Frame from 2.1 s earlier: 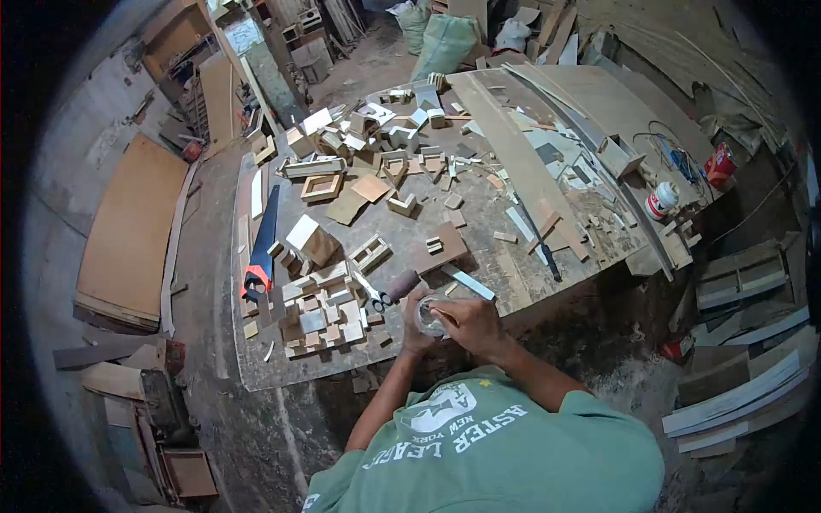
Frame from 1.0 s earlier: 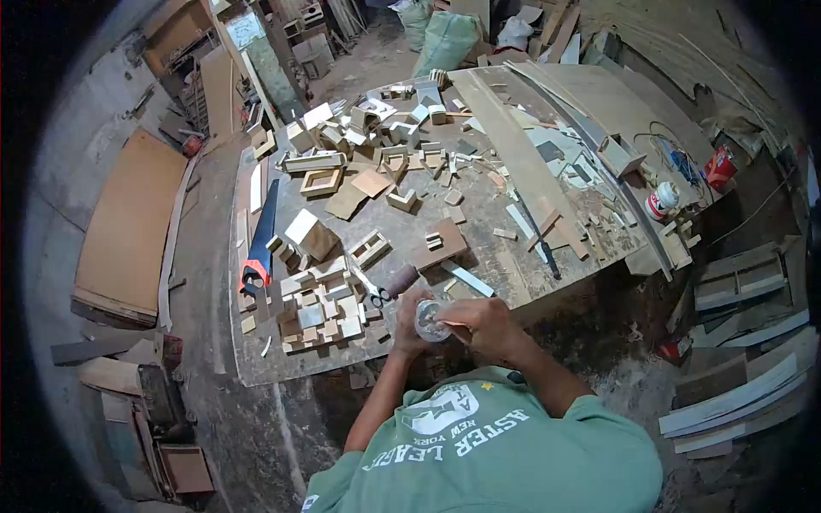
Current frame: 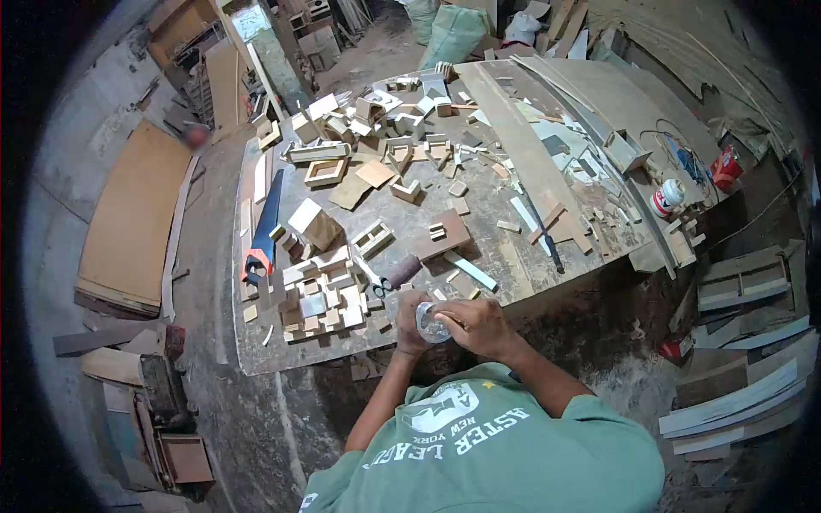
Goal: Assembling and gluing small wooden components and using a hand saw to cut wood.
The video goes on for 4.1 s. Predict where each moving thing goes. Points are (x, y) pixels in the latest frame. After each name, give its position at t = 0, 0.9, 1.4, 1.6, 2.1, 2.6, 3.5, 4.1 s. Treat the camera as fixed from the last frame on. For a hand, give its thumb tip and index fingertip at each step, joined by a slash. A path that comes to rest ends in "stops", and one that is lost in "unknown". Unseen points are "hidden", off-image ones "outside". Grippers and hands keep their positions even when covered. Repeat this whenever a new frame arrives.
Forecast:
clear plastic glue cup: (434, 322) (426, 304) (432, 299) (411, 291) (400, 289) (406, 284) (431, 294) (420, 295)
flat wooden glue stick: (448, 318) (461, 293) (443, 301) (411, 293) (388, 273) (395, 268) (426, 278) (436, 295)
left hand: (445, 317)/(426, 298) (445, 303)/(424, 283) (450, 310)/(435, 289) (440, 297)/(416, 269) (425, 296)/(406, 277) (430, 290)/(413, 266) (448, 297)/(437, 275) (438, 294)/(419, 271)
right hand: (442, 320)/(438, 312) (462, 293)/(460, 288) (456, 312)/(462, 277) (596, 413)/(596, 370) outside outside (432, 285)/(432, 276) (446, 305)/(447, 296)

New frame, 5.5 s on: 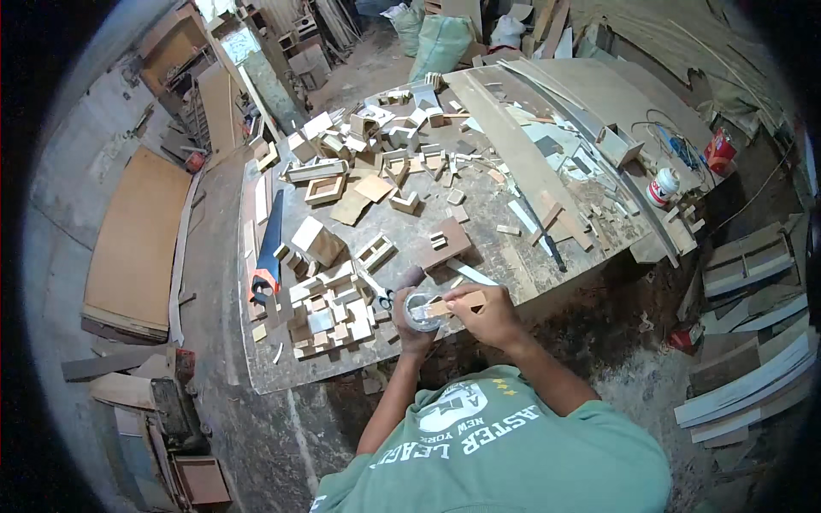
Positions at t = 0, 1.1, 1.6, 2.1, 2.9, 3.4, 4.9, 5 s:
clear plastic glue cup: (422, 310) (467, 300) (499, 254) (489, 252) stops
flat wooden glue stick: (452, 305) (517, 279) (582, 291) (587, 294) (535, 291) (539, 300) (513, 309) (515, 309)
small wooden block assembly: (446, 304) (446, 304) (446, 304) (446, 304) (446, 304) (465, 310) (478, 305) (479, 305)
left hand: (441, 306)/(418, 291) (485, 312)/(466, 294) (506, 265)/(489, 245) (492, 273)/(469, 254) (455, 318)/(431, 299) (468, 323)/(461, 298) (481, 325)/(478, 295) (481, 325)/(478, 296)
right hand: (452, 306)/(450, 300) (532, 278)/(529, 273) (597, 295)/(595, 289) (605, 301)/(601, 291) (550, 296)/(547, 288) (552, 304)/(552, 299) (528, 305)/(530, 298) (528, 305)/(530, 299)

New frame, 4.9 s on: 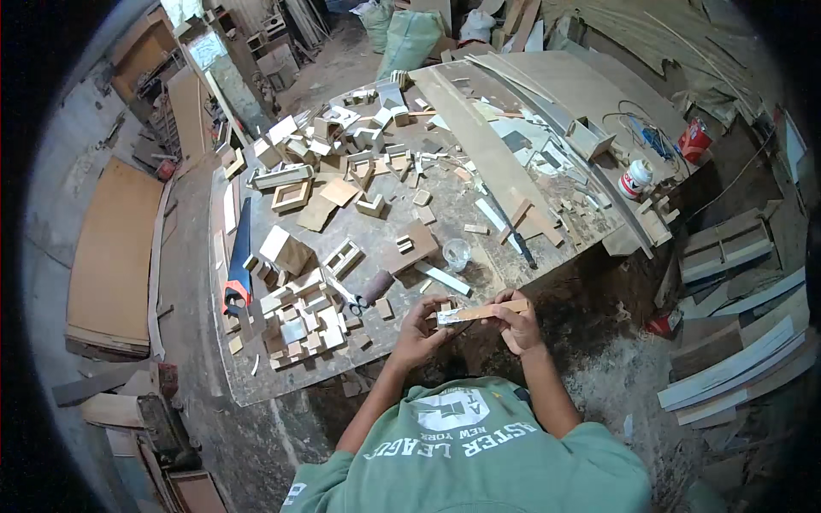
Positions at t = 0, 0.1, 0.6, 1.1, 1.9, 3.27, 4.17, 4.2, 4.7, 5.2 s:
flat wooden glue stick: (482, 312) (484, 312) (485, 310) (497, 305) (494, 302) (474, 285) (477, 288) (477, 289) (499, 273) (483, 318)
right hand: (497, 308)/(499, 300) (497, 308)/(499, 301) (500, 306)/(503, 300) (511, 304)/(514, 296) (509, 300)/(514, 288) (485, 262)/(488, 266) (490, 265)/(492, 268) (490, 265)/(492, 267) (515, 271)/(512, 263) (492, 330)/(484, 315)

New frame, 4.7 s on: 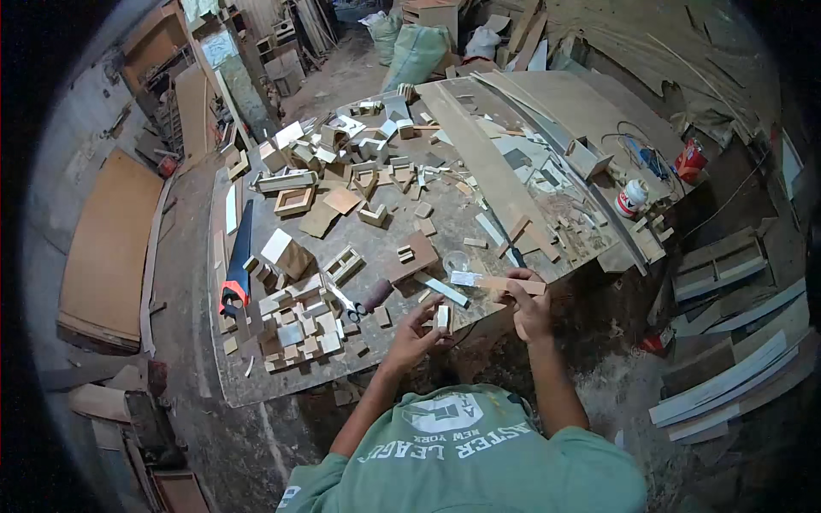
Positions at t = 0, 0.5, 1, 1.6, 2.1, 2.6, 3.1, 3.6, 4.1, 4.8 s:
flat wooden glue stick: (498, 283) (483, 325) (474, 336) (478, 333) (475, 341) (488, 314) (503, 314) (505, 312) (493, 301) (481, 312)
small wooden block assembly: (443, 317) (443, 313) (442, 314) (448, 318) (446, 322) (447, 324) (448, 327) (464, 340) (457, 328) (452, 318)
left hand: (442, 330)/(438, 295) (447, 327)/(439, 295) (449, 331)/(438, 296) (452, 336)/(443, 300) (449, 338)/(440, 301) (455, 342)/(440, 305) (453, 345)/(442, 309) (464, 358)/(467, 318) (457, 347)/(457, 311) (451, 338)/(447, 300)
right hand: (513, 282)/(511, 274) (491, 337)/(484, 322) (483, 353)/(472, 338) (487, 344)/(477, 333) (483, 356)/(474, 344) (502, 310)/(498, 302) (515, 312)/(511, 303) (515, 297)/(515, 288) (494, 300)/(492, 289) (479, 314)/(475, 305)

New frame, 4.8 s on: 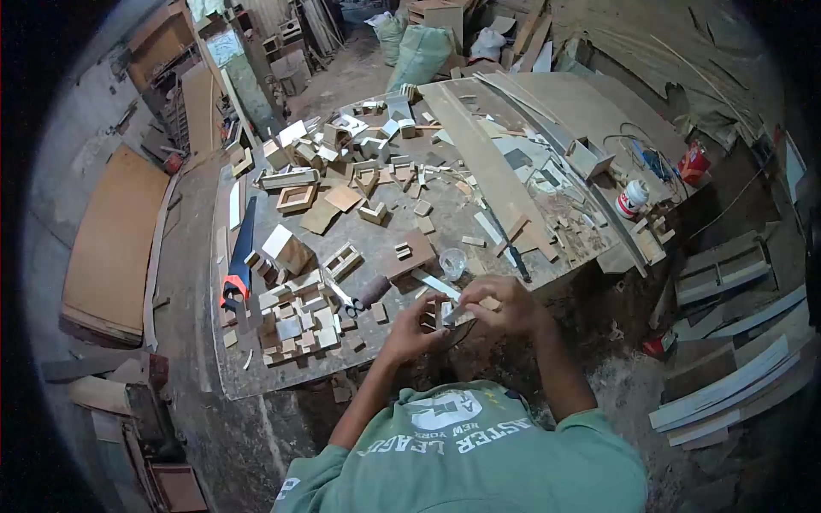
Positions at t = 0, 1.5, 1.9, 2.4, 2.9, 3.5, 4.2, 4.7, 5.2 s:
flat wooden glue stick: (471, 307) (478, 297) (477, 251) (472, 249) (467, 249) (469, 237) stops
small wooden block assembly: (446, 314) (413, 328) (374, 357) (351, 368) (334, 356) (332, 335) (329, 329) (328, 323) (340, 327)
left hand: (445, 334)/(442, 296) (419, 345)/(409, 315) (386, 370)/(370, 347) (364, 377)/(343, 358) (342, 364)/(333, 352) (335, 347)/(340, 329) (318, 354)/(320, 341) (271, 369)/(273, 363) (278, 369)/(270, 357)
right hand: (471, 310)/(467, 300) (470, 306)/(465, 297) (466, 249)/(468, 247) (463, 252)/(470, 249) (454, 246)/(459, 228) (343, 352)/(335, 325) (340, 346)/(339, 319) (337, 333)/(336, 319) (347, 338)/(351, 320)

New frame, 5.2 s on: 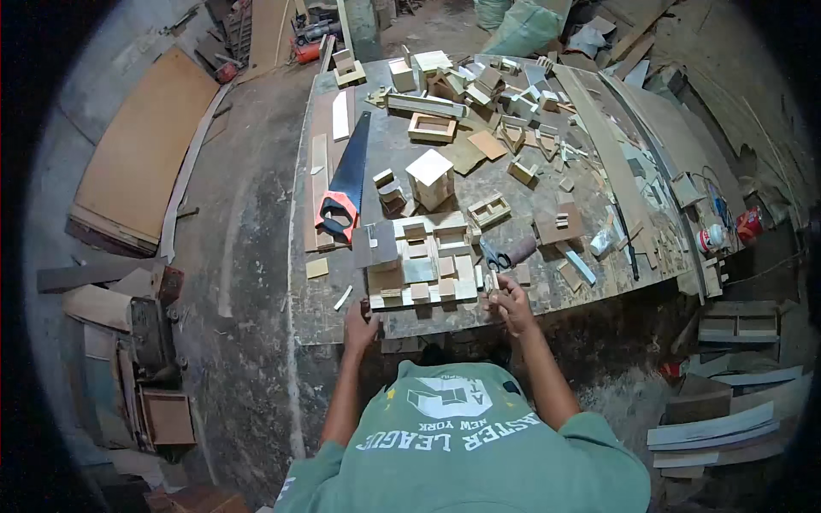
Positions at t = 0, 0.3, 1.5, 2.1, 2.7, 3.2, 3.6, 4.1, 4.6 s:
small wooden block assembly: (493, 282) (492, 270) (468, 279) (467, 283) stops
right hand: (494, 294)/(492, 276) (502, 280)/(490, 263) (466, 292)/(470, 265) (468, 297)/(469, 269) (468, 299)/(467, 272) (468, 303)/(467, 273) (486, 274)/(491, 246) (473, 278)/(482, 273) (464, 286)/(476, 286)

